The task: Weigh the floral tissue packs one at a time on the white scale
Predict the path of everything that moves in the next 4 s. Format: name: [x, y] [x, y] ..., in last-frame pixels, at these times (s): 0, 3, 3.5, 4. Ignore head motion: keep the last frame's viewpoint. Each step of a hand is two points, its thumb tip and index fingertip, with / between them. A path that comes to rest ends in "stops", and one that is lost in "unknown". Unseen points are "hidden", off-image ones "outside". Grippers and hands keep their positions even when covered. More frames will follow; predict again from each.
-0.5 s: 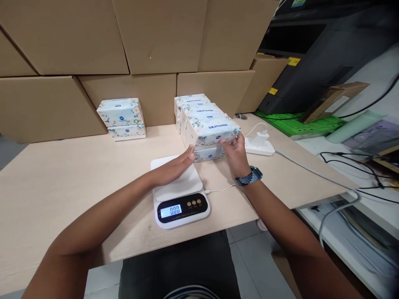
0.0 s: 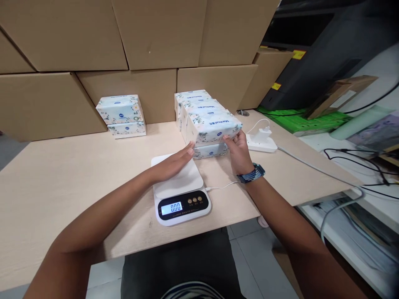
floral tissue pack: [120, 110] hidden hidden [181, 163]

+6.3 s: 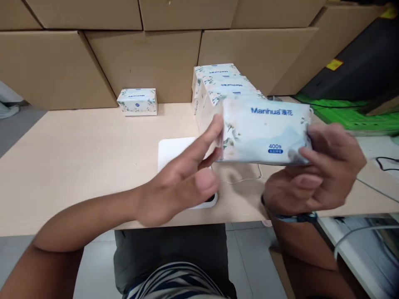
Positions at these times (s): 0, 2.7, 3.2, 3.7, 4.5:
floral tissue pack: [138, 101] [178, 146] [188, 148] [191, 149] [195, 148]
floral tissue pack: [265, 131] [246, 145] stops
left hand: [231, 158]/[236, 121] [111, 198]/[146, 152] [137, 170]/[152, 138] [147, 174]/[162, 148] [156, 173]/[159, 159]
right hand: [225, 150]/[224, 131] [208, 162]/[208, 146] [210, 162]/[209, 147] [214, 161]/[212, 141] [229, 165]/[225, 154]

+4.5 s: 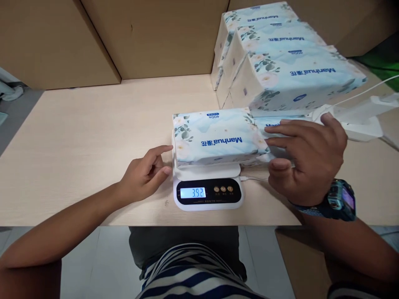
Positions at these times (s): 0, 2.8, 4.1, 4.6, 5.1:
floral tissue pack: [218, 137] [218, 137] [218, 137] [218, 137] [325, 131]
right hand: [272, 164]/[261, 146] [217, 223]/[204, 167] [211, 216]/[202, 162] unknown

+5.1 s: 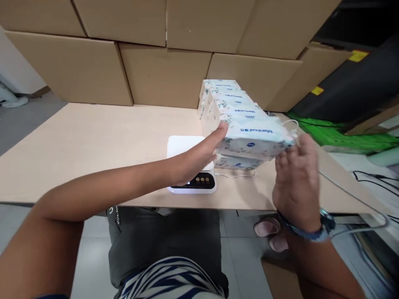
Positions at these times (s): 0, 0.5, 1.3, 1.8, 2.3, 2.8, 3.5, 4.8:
floral tissue pack: [254, 137] [191, 139] [196, 136] [196, 136] [168, 135] [146, 118] [139, 110] [147, 99]
left hand: [223, 116]/[244, 115] [139, 145]/[174, 145] [147, 152]/[168, 138] [163, 154]/[169, 140] [156, 145]/[151, 121] [139, 138]/[136, 132] unknown
right hand: [299, 156]/[306, 125] [201, 153]/[199, 140] [220, 147]/[222, 122] [220, 147]/[221, 120] [179, 138]/[173, 126] [142, 122]/[142, 114] [123, 110]/[140, 106] [272, 148]/[269, 138]

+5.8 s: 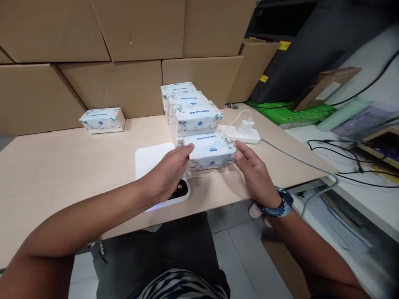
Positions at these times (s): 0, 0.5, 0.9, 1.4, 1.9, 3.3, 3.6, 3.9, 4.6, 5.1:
floral tissue pack: [209, 151] [160, 157] [164, 156] [164, 156] [164, 156] [164, 156] [164, 156] [164, 156] [164, 156] [168, 157]
left hand: [195, 142]/[203, 142] [125, 182]/[128, 163] [114, 158]/[126, 143] unknown
right hand: [235, 153]/[234, 140] [186, 168]/[183, 142] [194, 158]/[193, 132] [192, 162]/[197, 169] [187, 167]/[197, 176] [180, 176]/[195, 181] [182, 176]/[193, 179] [190, 172]/[195, 178] [184, 180]/[194, 176] [180, 178]/[199, 180]

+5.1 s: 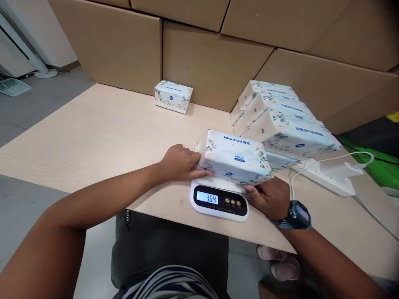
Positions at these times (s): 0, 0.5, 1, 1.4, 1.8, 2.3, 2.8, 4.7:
floral tissue pack: [236, 158] [212, 71] [176, 54] [175, 78] [173, 71] stops
floral tissue pack: [294, 135] [294, 135] [294, 135] [294, 135] [294, 135] [296, 124] [288, 123] [236, 157]
left hand: [212, 178]/[188, 169] [166, 138]/[119, 116] [153, 74]/[150, 62] [162, 90]/[157, 78] [164, 79]/[146, 76] [283, 128]/[243, 107] [277, 162]/[258, 99] [215, 157]/[206, 134]
right hand: [242, 187]/[255, 197] [222, 144]/[234, 125] [180, 81]/[198, 90] [182, 87]/[197, 96] [183, 107]/[203, 115] outside/[396, 122] [318, 178]/[315, 127] [256, 186]/[281, 152]

